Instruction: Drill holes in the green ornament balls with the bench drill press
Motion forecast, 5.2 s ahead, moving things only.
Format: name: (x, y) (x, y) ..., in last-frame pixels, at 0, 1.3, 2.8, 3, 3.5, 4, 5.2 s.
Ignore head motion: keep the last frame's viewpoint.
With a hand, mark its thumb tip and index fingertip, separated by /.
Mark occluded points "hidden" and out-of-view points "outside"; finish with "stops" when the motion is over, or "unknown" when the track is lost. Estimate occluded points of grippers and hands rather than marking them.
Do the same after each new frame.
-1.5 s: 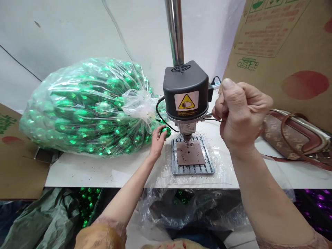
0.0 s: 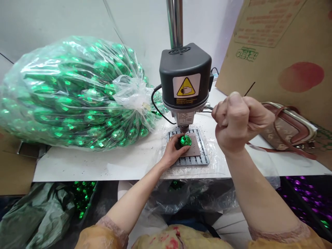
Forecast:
green ornament ball: hidden hidden hidden (166, 132) (182, 138) (185, 141) (185, 142)
left hand: (190, 146)/(185, 135) (190, 146)/(185, 135) (163, 124)/(166, 119) (169, 133)/(166, 126) (184, 141)/(179, 133) (189, 147)/(183, 136) (188, 147)/(183, 136)
right hand: (231, 96)/(234, 124) (222, 116)/(230, 137) (229, 60)/(228, 95) (230, 59)/(228, 95) (232, 60)/(230, 95) (231, 85)/(234, 116) (217, 124)/(230, 140)

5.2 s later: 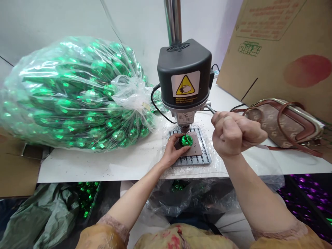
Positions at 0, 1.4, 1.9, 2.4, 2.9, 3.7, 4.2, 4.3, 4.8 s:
drill press feed lever: (211, 109) (209, 102) (209, 103) (209, 103) (208, 105) (212, 105) stops
green ornament ball: hidden hidden hidden hidden (166, 139) (182, 140) (183, 140) (184, 140) (186, 141)
right hand: (219, 123)/(232, 140) (230, 76)/(234, 109) (228, 78)/(232, 111) (229, 79)/(233, 111) (232, 79)/(232, 110) (234, 77)/(233, 110) (233, 77)/(235, 109) stops

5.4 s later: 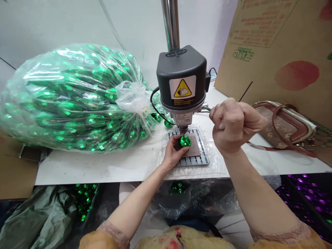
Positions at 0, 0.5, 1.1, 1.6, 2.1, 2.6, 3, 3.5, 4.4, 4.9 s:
green ornament ball: (169, 122) (169, 122) (169, 122) (169, 122) (166, 122) (178, 139) (183, 141) (185, 142) (185, 142) (184, 164)
left hand: (190, 147)/(182, 137) (190, 146)/(182, 137) (189, 148)/(180, 139) (178, 162)/(179, 155) (171, 123)/(169, 119) (180, 139)/(176, 133) (186, 145)/(181, 135) (190, 147)/(183, 136) (190, 148)/(183, 136) (192, 171)/(186, 160)
right hand: (226, 102)/(228, 127) (219, 116)/(230, 135) (222, 75)/(225, 107) (224, 73)/(226, 105) (226, 79)/(224, 109) (226, 78)/(227, 111) (226, 80)/(226, 111) (226, 92)/(230, 120) (215, 123)/(230, 139) (225, 77)/(227, 108)

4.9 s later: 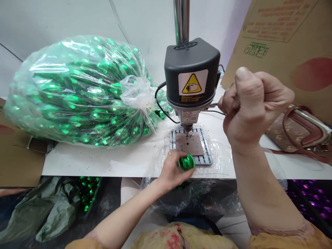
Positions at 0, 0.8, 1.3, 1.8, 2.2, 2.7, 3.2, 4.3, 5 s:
drill press feed lever: (215, 104) (215, 104) (216, 104) (218, 105) (218, 104) (217, 105) (217, 106) (216, 112) (216, 103)
green ornament ball: hidden hidden hidden (182, 136) (187, 138) (189, 140) (189, 140) (189, 141) (187, 192)
left hand: (195, 170)/(189, 158) (167, 116)/(169, 116) unknown
right hand: (241, 72)/(240, 106) (241, 78)/(236, 112) (239, 80)/(237, 114) (242, 78)/(238, 112) (243, 77)/(239, 113) (242, 79)/(239, 113) (240, 94)/(241, 123) (225, 121)/(236, 140) (241, 70)/(238, 105)

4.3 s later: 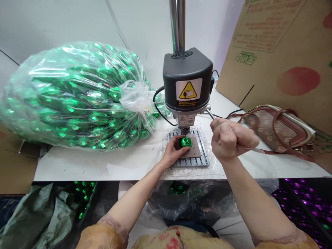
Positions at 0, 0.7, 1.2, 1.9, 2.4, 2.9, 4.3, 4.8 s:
drill press feed lever: (211, 115) (210, 107) (210, 107) (211, 108) (212, 108) (213, 108) (210, 112) (210, 110)
green ornament ball: (187, 142) (185, 193) hidden hidden hidden hidden hidden hidden
green ornament ball: hidden hidden hidden (165, 131) (179, 136) (184, 139) (186, 143) (186, 142)
left hand: (190, 147)/(184, 137) (183, 203)/(187, 201) unknown
right hand: (219, 123)/(230, 141) (231, 78)/(230, 108) (230, 84)/(231, 113) (232, 84)/(230, 115) (232, 83)/(232, 114) (232, 85)/(232, 114) (222, 118)/(234, 136) (226, 91)/(230, 120)

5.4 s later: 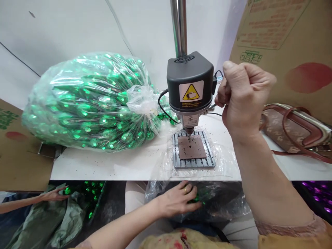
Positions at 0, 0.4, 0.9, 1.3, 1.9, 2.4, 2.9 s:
green ornament ball: (174, 120) (174, 120) (171, 120) (174, 139) (188, 140) (191, 143) (191, 143)
left hand: (191, 208)/(202, 207) (168, 124)/(171, 122) (175, 121)/(173, 118) (178, 139)/(174, 132) (185, 136)/(185, 135) (193, 147)/(188, 137) (195, 148)/(188, 138)
right hand: (224, 63)/(229, 91) (224, 67)/(228, 93) (225, 65)/(226, 95) (227, 63)/(227, 94) (228, 61)/(229, 94) (227, 61)/(231, 94) (233, 95)/(237, 122)

